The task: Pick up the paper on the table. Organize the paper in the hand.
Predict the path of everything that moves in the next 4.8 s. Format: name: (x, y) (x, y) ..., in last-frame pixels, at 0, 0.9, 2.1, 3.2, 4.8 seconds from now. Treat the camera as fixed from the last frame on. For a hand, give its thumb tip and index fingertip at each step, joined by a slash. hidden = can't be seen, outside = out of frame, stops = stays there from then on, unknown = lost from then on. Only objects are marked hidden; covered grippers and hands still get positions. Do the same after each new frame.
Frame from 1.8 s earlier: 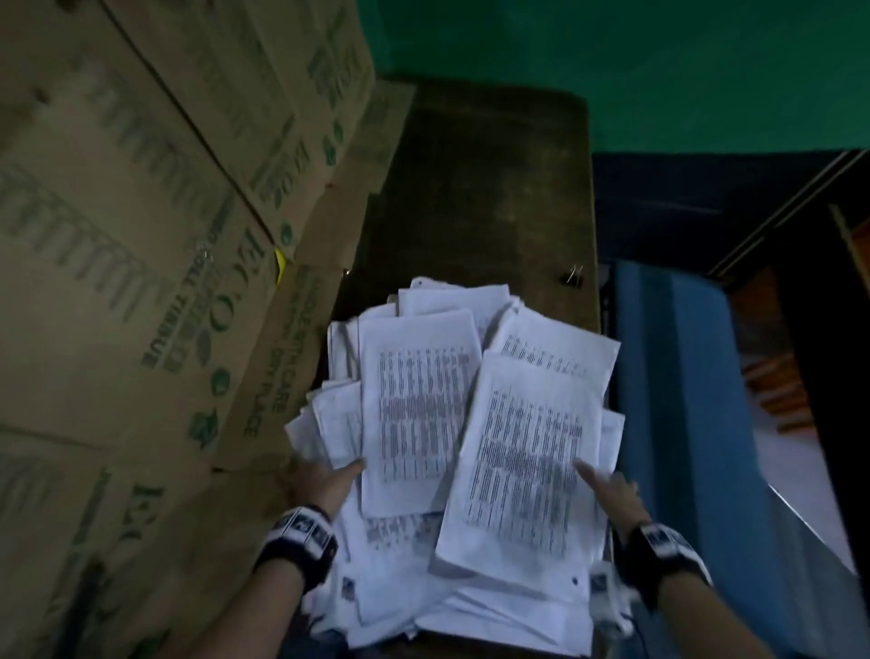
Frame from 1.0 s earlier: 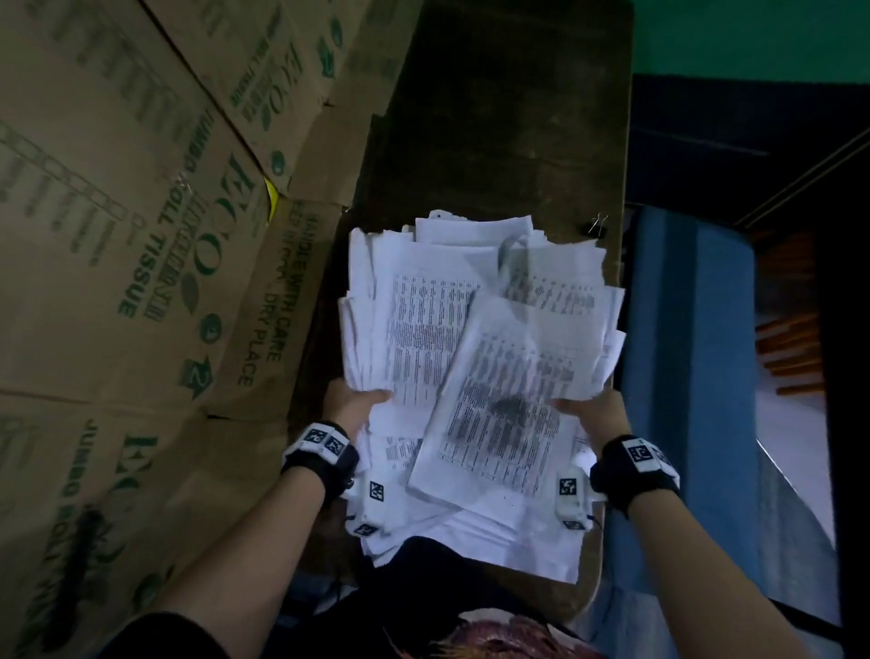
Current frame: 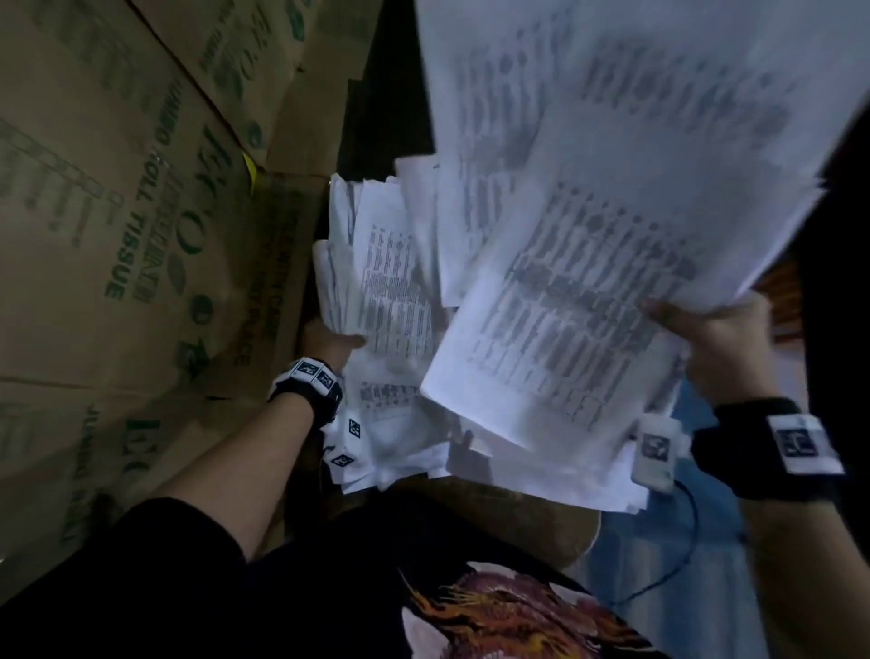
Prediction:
stack of printed white papers: (557, 279) (466, 336) (463, 325) (460, 316) (525, 128)
left hand: (372, 338)/(344, 325) (402, 343)/(377, 336) (402, 321)/(380, 315) (409, 327)/(377, 319) (419, 231)/(389, 215)
right hand: (643, 304)/(658, 278) (562, 336)/(607, 330) (544, 284)/(544, 272) (507, 328)/(530, 325) unknown

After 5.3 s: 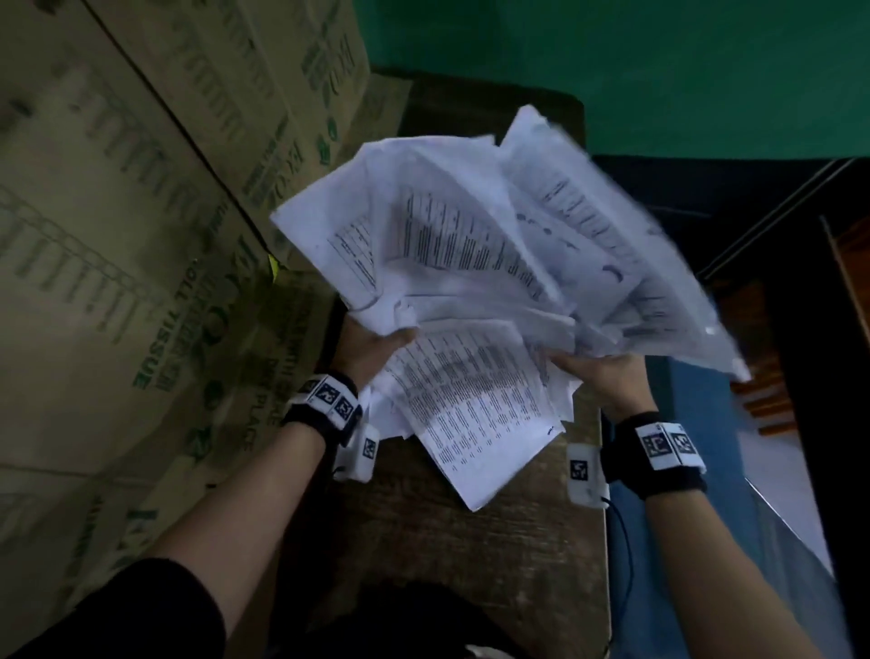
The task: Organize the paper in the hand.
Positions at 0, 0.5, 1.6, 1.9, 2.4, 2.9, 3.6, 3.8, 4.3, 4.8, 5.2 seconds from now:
stack of printed white papers: (489, 292) (477, 250) (513, 258) (499, 248) (499, 239) (520, 280) (502, 265) (496, 225) (482, 271) (461, 424) (461, 432)
left hand: (419, 327)/(396, 301) (422, 304)/(379, 278) (380, 358)/(375, 346) (384, 331)/(395, 311) (417, 325)/(397, 300) (417, 341)/(397, 342) (424, 337)/(416, 294) (423, 300)/(401, 269) (433, 321)/(424, 278) (420, 409)/(388, 390) (428, 443)/(380, 411)
right hand: (541, 354)/(553, 347) (544, 308)/(552, 313) (543, 326)/(560, 310) (536, 317)/(555, 303) (550, 322)/(563, 305) (559, 333)/(575, 299) (541, 331)/(556, 306) (549, 304)/(561, 280) (545, 326)/(555, 312) (505, 415)/(527, 401) (501, 436)/(546, 409)

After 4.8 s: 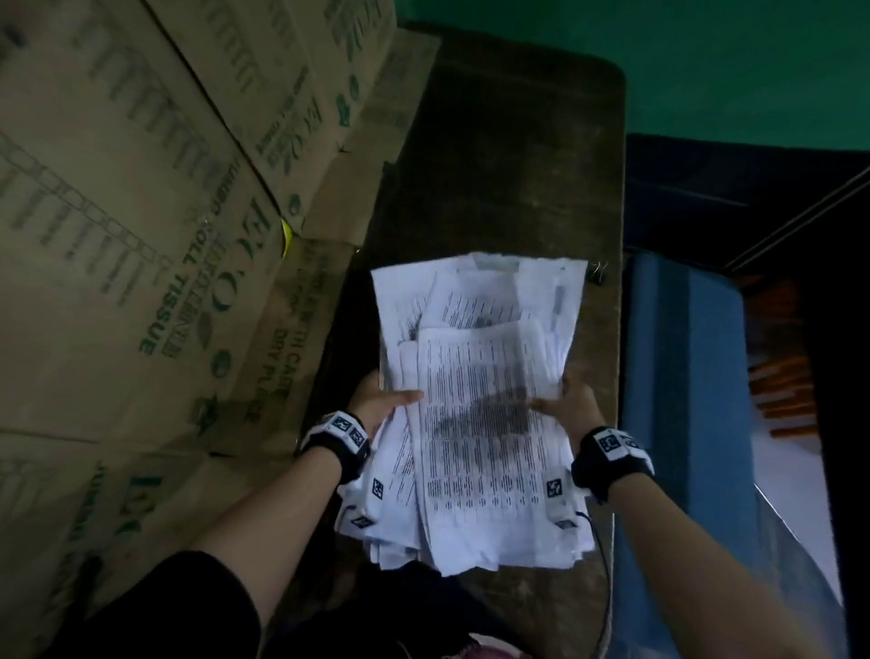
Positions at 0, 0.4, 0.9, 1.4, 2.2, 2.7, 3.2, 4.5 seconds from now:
stack of printed white papers: (473, 410) (473, 418) (476, 428) (478, 420) (498, 334) (506, 338) (501, 347) (480, 396)
left hand: (432, 393)/(399, 370) (439, 427)/(390, 391) (437, 421)/(419, 393) (432, 421)/(431, 389) (466, 313)/(438, 296) (458, 305)/(439, 284) (452, 298)/(445, 282) (430, 385)/(419, 374)
right hand: (519, 404)/(543, 391) (514, 425)/(562, 400) (530, 433)/(545, 415) (529, 428)/(541, 398) (569, 348)/(587, 325) (653, 311)/(707, 240) (663, 179)/(662, 183) (584, 225)/(577, 221)

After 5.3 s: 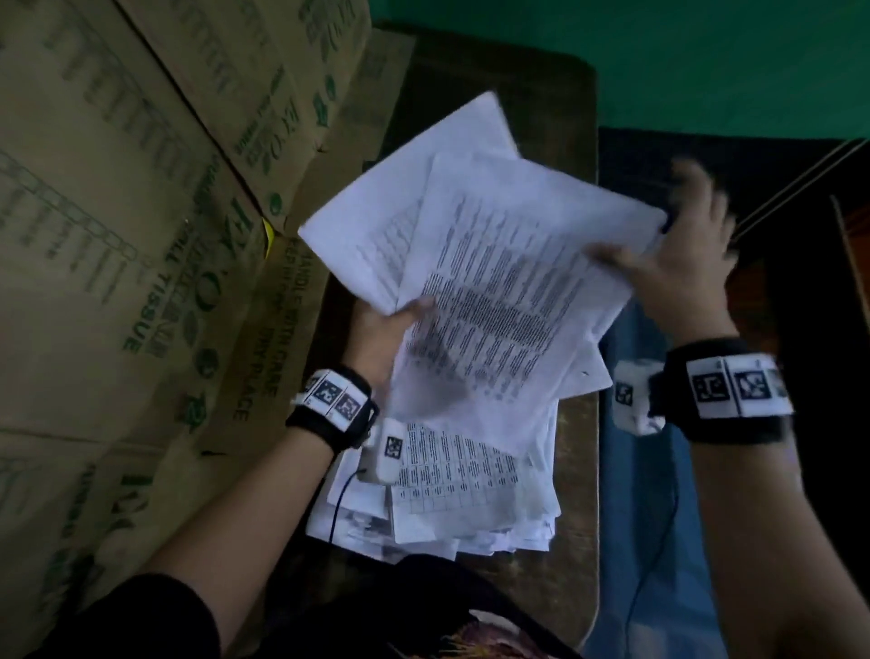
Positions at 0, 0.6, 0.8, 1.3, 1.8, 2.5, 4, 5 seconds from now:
stack of printed white papers: (476, 326) (467, 401) (468, 401) (458, 406) (464, 410) (464, 406) (462, 407) (505, 362)
left hand: (436, 299)/(418, 270) (430, 381)/(422, 380) (431, 373)/(415, 369) (412, 398)/(414, 378) (425, 389)/(405, 359) (417, 392)/(394, 369) (459, 341)/(459, 334) (453, 323)/(450, 318)
right hand: (586, 253)/(664, 178) (556, 378)/(549, 386) (575, 354)/(566, 360) (500, 348)/(522, 327) (493, 390)/(512, 394) (536, 303)/(548, 299) (527, 331)/(532, 337) (612, 332)/(625, 334)

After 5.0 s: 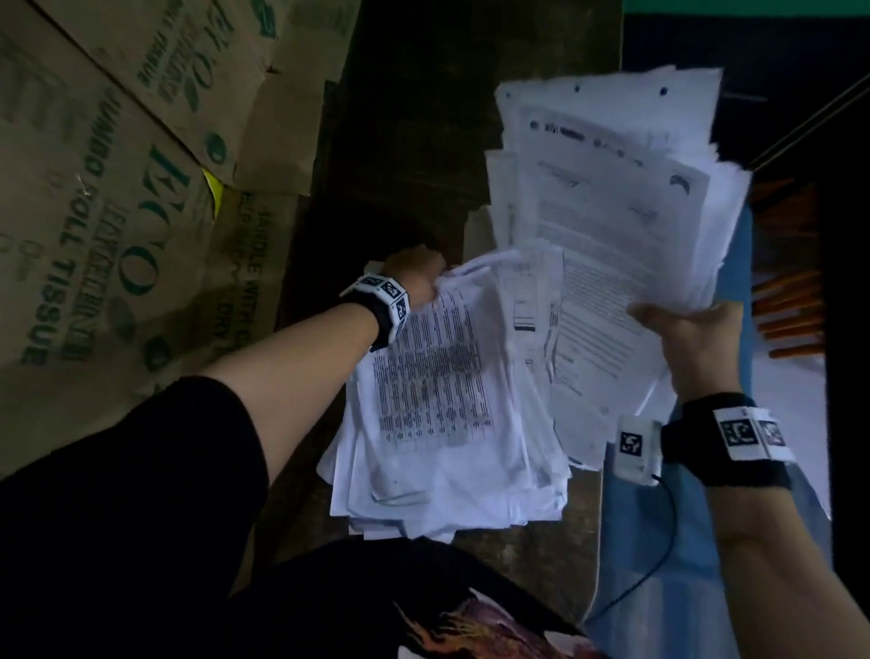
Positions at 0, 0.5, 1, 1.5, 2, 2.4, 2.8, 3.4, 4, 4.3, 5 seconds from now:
stack of printed white papers: (496, 340) (494, 360) (487, 385) (364, 377) (382, 340) (463, 417) (467, 414) (476, 411) (473, 361) (422, 397) (444, 371)
left hand: (436, 291)/(433, 285) (416, 387)/(338, 356) (395, 392)/(356, 370) (294, 377)/(268, 359) (269, 366)/(282, 351) (424, 404)/(400, 374) (419, 379)/(365, 339) (342, 380)/(322, 339) (341, 402)/(322, 378) (336, 359)/(357, 369) (375, 395)/(328, 355)
right hand: (627, 307)/(643, 305) (627, 318)/(642, 305) (613, 346)/(625, 343) (660, 444)/(670, 439) (571, 434)/(580, 425) (592, 391)/(568, 399) (531, 409)/(564, 382) (539, 424)/(548, 399) (540, 400)/(539, 358) (477, 375)/(500, 373) (506, 402)/(504, 383)

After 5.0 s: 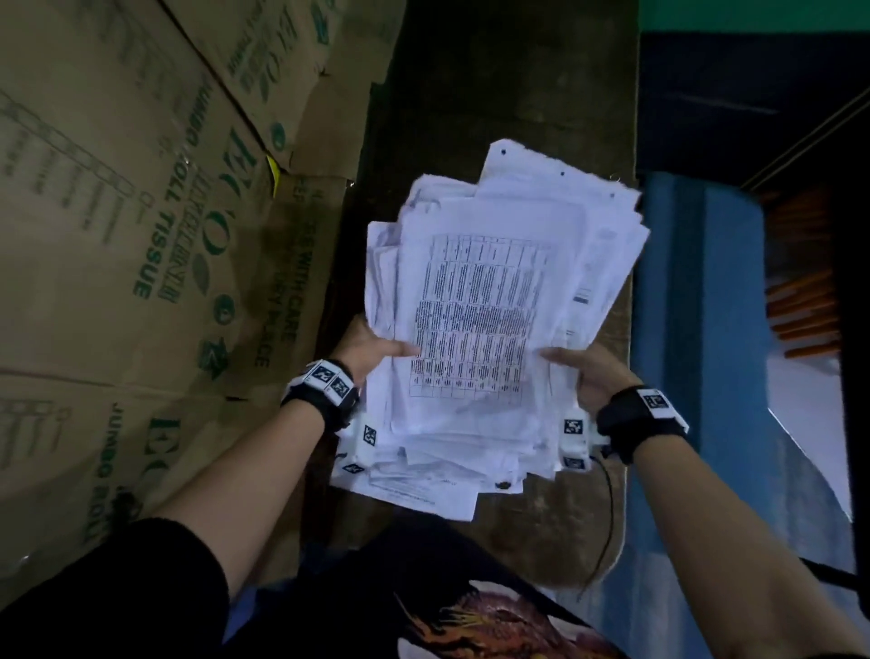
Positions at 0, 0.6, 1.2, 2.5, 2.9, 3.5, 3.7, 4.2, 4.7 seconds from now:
stack of printed white papers: (483, 329) (548, 202) (557, 192) (565, 176) (548, 192) (552, 225) (551, 206) (511, 295) (479, 374)
left hand: (422, 346)/(375, 316) (426, 277)/(407, 244) (434, 261)/(420, 228) (463, 225)/(435, 198) (479, 224)/(454, 181) (452, 222)/(471, 198) (471, 252)/(464, 204) (464, 272)/(446, 247) (448, 337)/(420, 331)
right hand: (540, 355)/(536, 343) (596, 299)/(617, 261) (610, 275)/(624, 250) (598, 244)/(621, 201) (582, 257)/(595, 228) (686, 220)/(697, 180) (588, 270)/(608, 223) (569, 273)/(589, 245) (561, 263)/(557, 268)

